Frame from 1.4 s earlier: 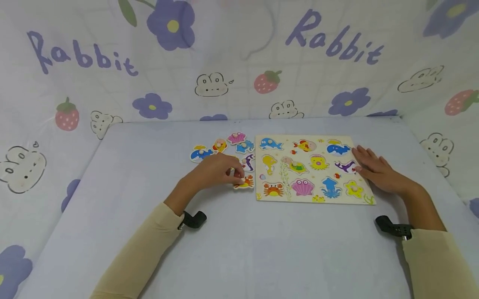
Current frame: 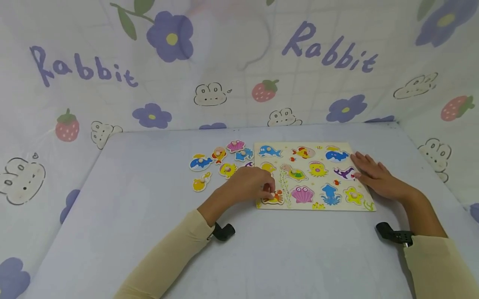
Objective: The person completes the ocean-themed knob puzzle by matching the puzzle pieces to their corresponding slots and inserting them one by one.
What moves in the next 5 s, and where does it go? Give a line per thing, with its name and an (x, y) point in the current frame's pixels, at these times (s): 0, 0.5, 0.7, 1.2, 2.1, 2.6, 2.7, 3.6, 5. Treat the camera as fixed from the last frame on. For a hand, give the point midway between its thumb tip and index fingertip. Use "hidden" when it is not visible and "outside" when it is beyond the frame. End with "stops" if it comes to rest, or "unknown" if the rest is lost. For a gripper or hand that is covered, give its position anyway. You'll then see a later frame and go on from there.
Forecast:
yellow octopus puzzle piece: (228, 170) (228, 170) (228, 170) (228, 170) (229, 171) (228, 171) (228, 171) (228, 168) (288, 171)
left hand: (274, 193) (274, 194) (274, 192) (243, 165) (233, 168) (232, 169) (232, 169) (232, 166) (288, 167)

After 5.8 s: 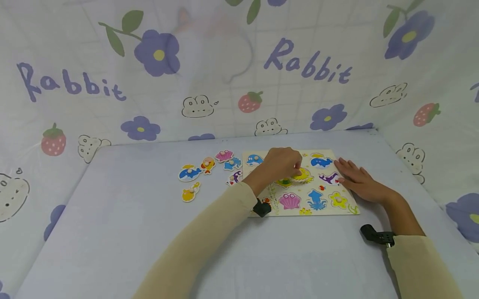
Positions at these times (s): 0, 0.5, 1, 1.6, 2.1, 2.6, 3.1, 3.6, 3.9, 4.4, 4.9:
left hand: (297, 171) (302, 172) (301, 172) (302, 170) (302, 172) (301, 172) (283, 169) (233, 175) (212, 183) (204, 186) (200, 187)

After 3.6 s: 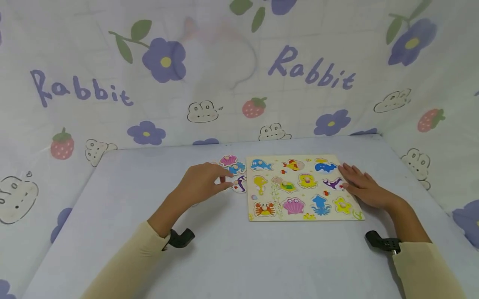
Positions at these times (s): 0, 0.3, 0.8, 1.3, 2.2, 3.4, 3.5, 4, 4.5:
left hand: (237, 179) (216, 187) (208, 190) (204, 191) (202, 194) (201, 197) stops

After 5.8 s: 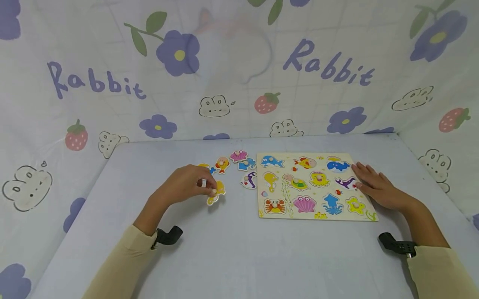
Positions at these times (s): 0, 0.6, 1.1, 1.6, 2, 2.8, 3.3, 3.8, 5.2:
yellow seahorse puzzle piece: (216, 192) (251, 182) (270, 181) stops
left hand: (222, 189) (254, 179) (269, 177) (271, 178) (272, 178) (271, 175) (265, 168) (238, 169) (212, 169)

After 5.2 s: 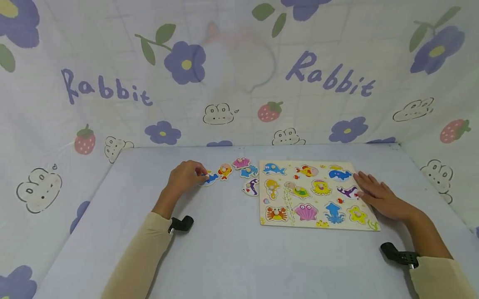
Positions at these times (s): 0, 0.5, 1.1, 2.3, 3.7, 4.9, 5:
blue whale puzzle piece: (208, 178) (209, 176) (222, 175) (290, 176) (330, 172) (340, 174) (340, 173)
left hand: (214, 174) (215, 172) (228, 173) (289, 172) (328, 168) (336, 170) (336, 170)

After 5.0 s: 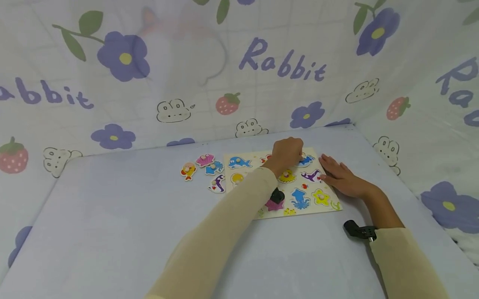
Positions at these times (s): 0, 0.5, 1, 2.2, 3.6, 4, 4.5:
left hand: (300, 157) (302, 157) (302, 155) (248, 152) (221, 179) stops

